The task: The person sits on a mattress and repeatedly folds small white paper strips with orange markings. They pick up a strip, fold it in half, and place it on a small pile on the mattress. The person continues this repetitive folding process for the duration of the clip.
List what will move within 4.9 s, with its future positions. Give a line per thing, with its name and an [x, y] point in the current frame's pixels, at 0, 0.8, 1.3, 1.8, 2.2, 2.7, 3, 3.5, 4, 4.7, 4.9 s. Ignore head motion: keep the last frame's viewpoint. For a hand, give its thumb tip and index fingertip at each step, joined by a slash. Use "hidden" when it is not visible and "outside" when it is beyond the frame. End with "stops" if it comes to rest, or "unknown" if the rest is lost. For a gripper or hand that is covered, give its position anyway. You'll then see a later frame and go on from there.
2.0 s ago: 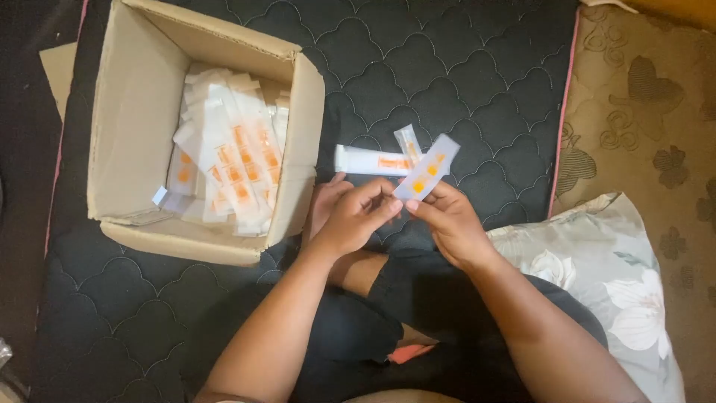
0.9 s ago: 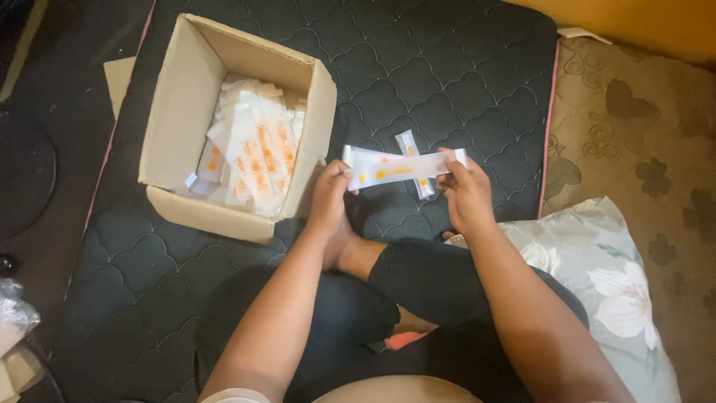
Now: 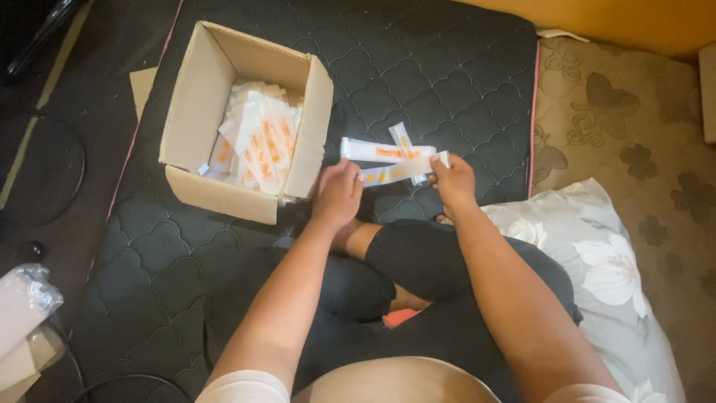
translucent white strip with orange print: [401, 171] [405, 192] [400, 199] [410, 206] [407, 204] [391, 185] [390, 179] [387, 168] [387, 163] [385, 164] [367, 165]
left hand: [360, 172]/[360, 178] [364, 199]/[356, 198] [360, 206]/[352, 186] [341, 223]/[341, 193] [363, 208]/[350, 195] [346, 186]/[348, 178] [337, 177]/[340, 177] [333, 169]/[336, 166] [355, 155]/[358, 156] [359, 142]/[362, 147] [335, 131]/[339, 136]
right hand: [434, 158]/[435, 158] [437, 177]/[440, 175] [436, 183]/[439, 180] [444, 199]/[448, 192] [437, 187]/[440, 184] [432, 172]/[436, 171] [430, 177]/[429, 176] [433, 162]/[435, 157] [398, 161]/[402, 141] [377, 170]/[380, 174] [373, 192]/[372, 190]

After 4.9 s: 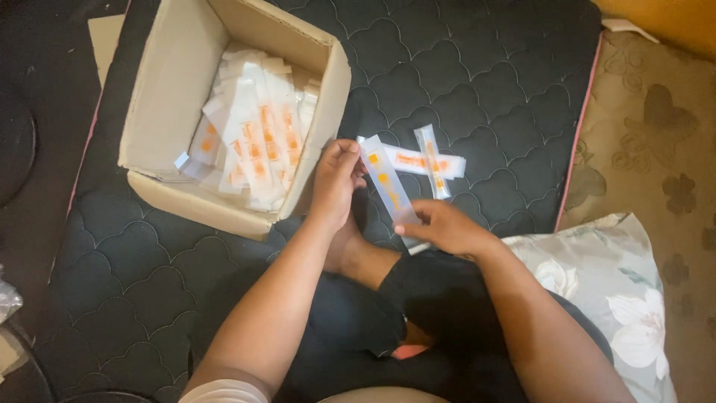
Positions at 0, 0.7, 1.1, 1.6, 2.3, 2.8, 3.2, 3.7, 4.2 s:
translucent white strip with orange print: [393, 193] [391, 200] [422, 184] [442, 177] [421, 150] [421, 149] [411, 160] stops
narrow clear packet with orange print: [432, 162] [432, 162] [432, 162] [432, 162] [432, 162] [432, 162] [432, 162] [451, 154] [428, 159]
left hand: [357, 146]/[361, 152] [358, 145]/[364, 152] [375, 155]/[386, 157] [417, 195]/[414, 184] [369, 154]/[368, 145] [366, 156]/[363, 142] [370, 166]/[377, 160] [363, 162]/[368, 156] [364, 165]/[371, 158]
right hand: [396, 228]/[393, 221] [392, 241]/[387, 236] [405, 206]/[400, 198] [424, 179]/[423, 162] [492, 154]/[477, 152] [481, 157]/[476, 152] [450, 179]/[467, 163] [455, 187]/[471, 170] [435, 192]/[447, 167]

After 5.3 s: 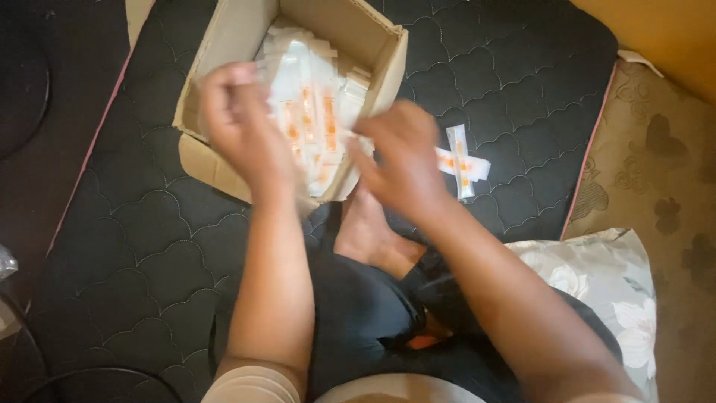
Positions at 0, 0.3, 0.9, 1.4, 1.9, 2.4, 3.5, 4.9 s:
translucent white strip with orange print: hidden hidden hidden [372, 110] [504, 169] [504, 172] [467, 148] [457, 144]
left hand: [252, 83]/[257, 77] [212, 77]/[226, 79] [219, 79]/[237, 78] [294, 79]/[321, 96] [450, 171]/[446, 177] [453, 177]/[447, 180] [421, 144]/[416, 138] [428, 137]/[426, 135]
right hand: [351, 137]/[357, 132] [279, 137]/[296, 132] [306, 141]/[307, 132] [391, 153]/[386, 150] [587, 225]/[528, 187] [526, 188]/[512, 181] [530, 172]/[519, 166] [514, 170]/[531, 151]

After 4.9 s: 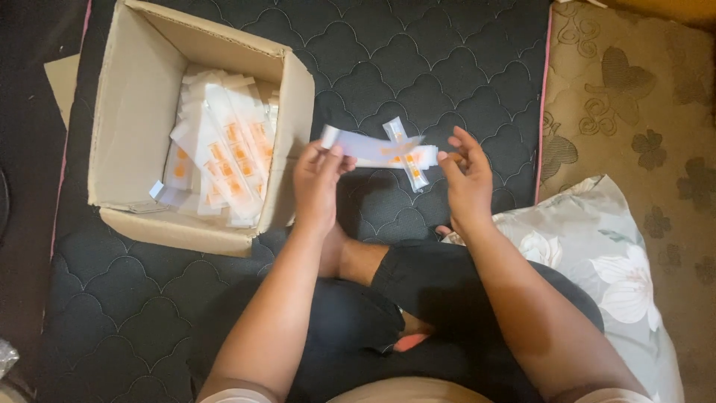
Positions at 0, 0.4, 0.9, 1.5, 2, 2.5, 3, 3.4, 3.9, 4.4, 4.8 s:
translucent white strip with orange print: [371, 147] [392, 179] [378, 181] [364, 180] [366, 181] [411, 169] [417, 152] [394, 151] [392, 145] [391, 144] [383, 156]
left hand: [339, 148]/[339, 146] [386, 172]/[385, 170] [368, 161]/[372, 163] [343, 148]/[347, 147] [348, 149]/[352, 148] [387, 169]/[393, 178] [356, 170]/[356, 179] [331, 156]/[332, 163] [326, 144]/[331, 143] stops
right hand: [439, 156]/[451, 133] [398, 187]/[400, 189] [385, 208]/[384, 205] [378, 245]/[373, 239] [375, 238]/[366, 231] [415, 171]/[405, 164] [444, 155]/[430, 150] [455, 150]/[445, 136] [452, 151]/[450, 148] [451, 151]/[448, 147] [438, 158]/[449, 139]

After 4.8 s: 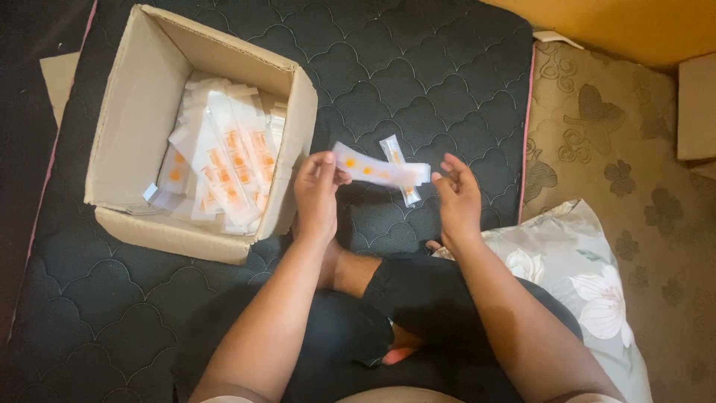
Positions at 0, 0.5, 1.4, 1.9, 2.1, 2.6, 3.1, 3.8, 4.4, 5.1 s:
translucent white strip with orange print: [383, 171] [392, 200] [365, 218] [366, 217] [366, 217] [367, 218] [369, 218] [409, 177] [391, 168] [386, 167]
left hand: [331, 157]/[337, 155] [387, 189]/[392, 187] [343, 160]/[343, 166] [342, 160]/[342, 167] [341, 160]/[342, 167] [342, 160]/[343, 167] [344, 161]/[350, 164] [397, 196]/[394, 189] [341, 175]/[336, 169] [330, 169]/[327, 167]
right hand: [433, 175]/[444, 158] [402, 197]/[401, 208] [372, 262]/[373, 262] [373, 260]/[376, 262] [376, 259]/[378, 260] [370, 260]/[369, 262] [376, 263]/[365, 255] [408, 187]/[408, 188] [448, 169]/[441, 167] [450, 169]/[438, 173]

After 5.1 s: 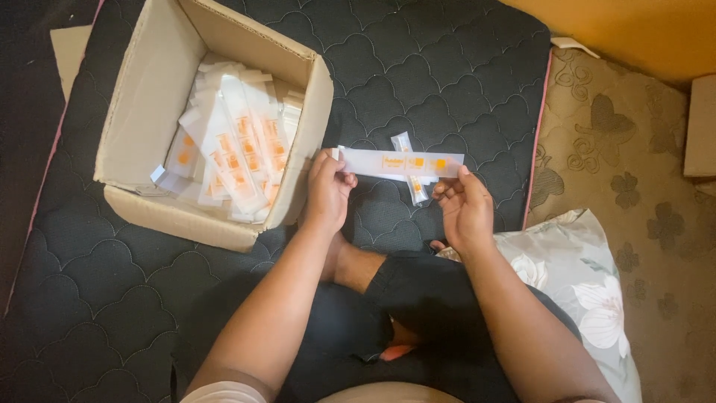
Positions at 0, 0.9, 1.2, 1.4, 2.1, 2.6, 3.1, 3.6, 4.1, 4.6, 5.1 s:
translucent white strip with orange print: [399, 163] [399, 160] [399, 160] [399, 159] [397, 152] [426, 184] [427, 174] [392, 164] [387, 165] stops
left hand: [343, 161]/[340, 160] [345, 157]/[343, 155] [346, 154]/[344, 154] [345, 154]/[344, 153] [350, 158]/[351, 148] [391, 192]/[399, 195] [385, 183]/[384, 170] [345, 162]/[343, 154] [342, 157]/[343, 151] [341, 149]/[344, 145] [349, 147]/[348, 145]
right hand: [463, 169]/[451, 173] [464, 169]/[451, 170] [464, 169]/[451, 171] [464, 169]/[451, 171] [453, 172]/[441, 169] [411, 191]/[406, 191] [433, 178]/[429, 178] [454, 172]/[444, 175] [446, 177]/[437, 175] [438, 174]/[439, 168] [428, 173]/[435, 159]

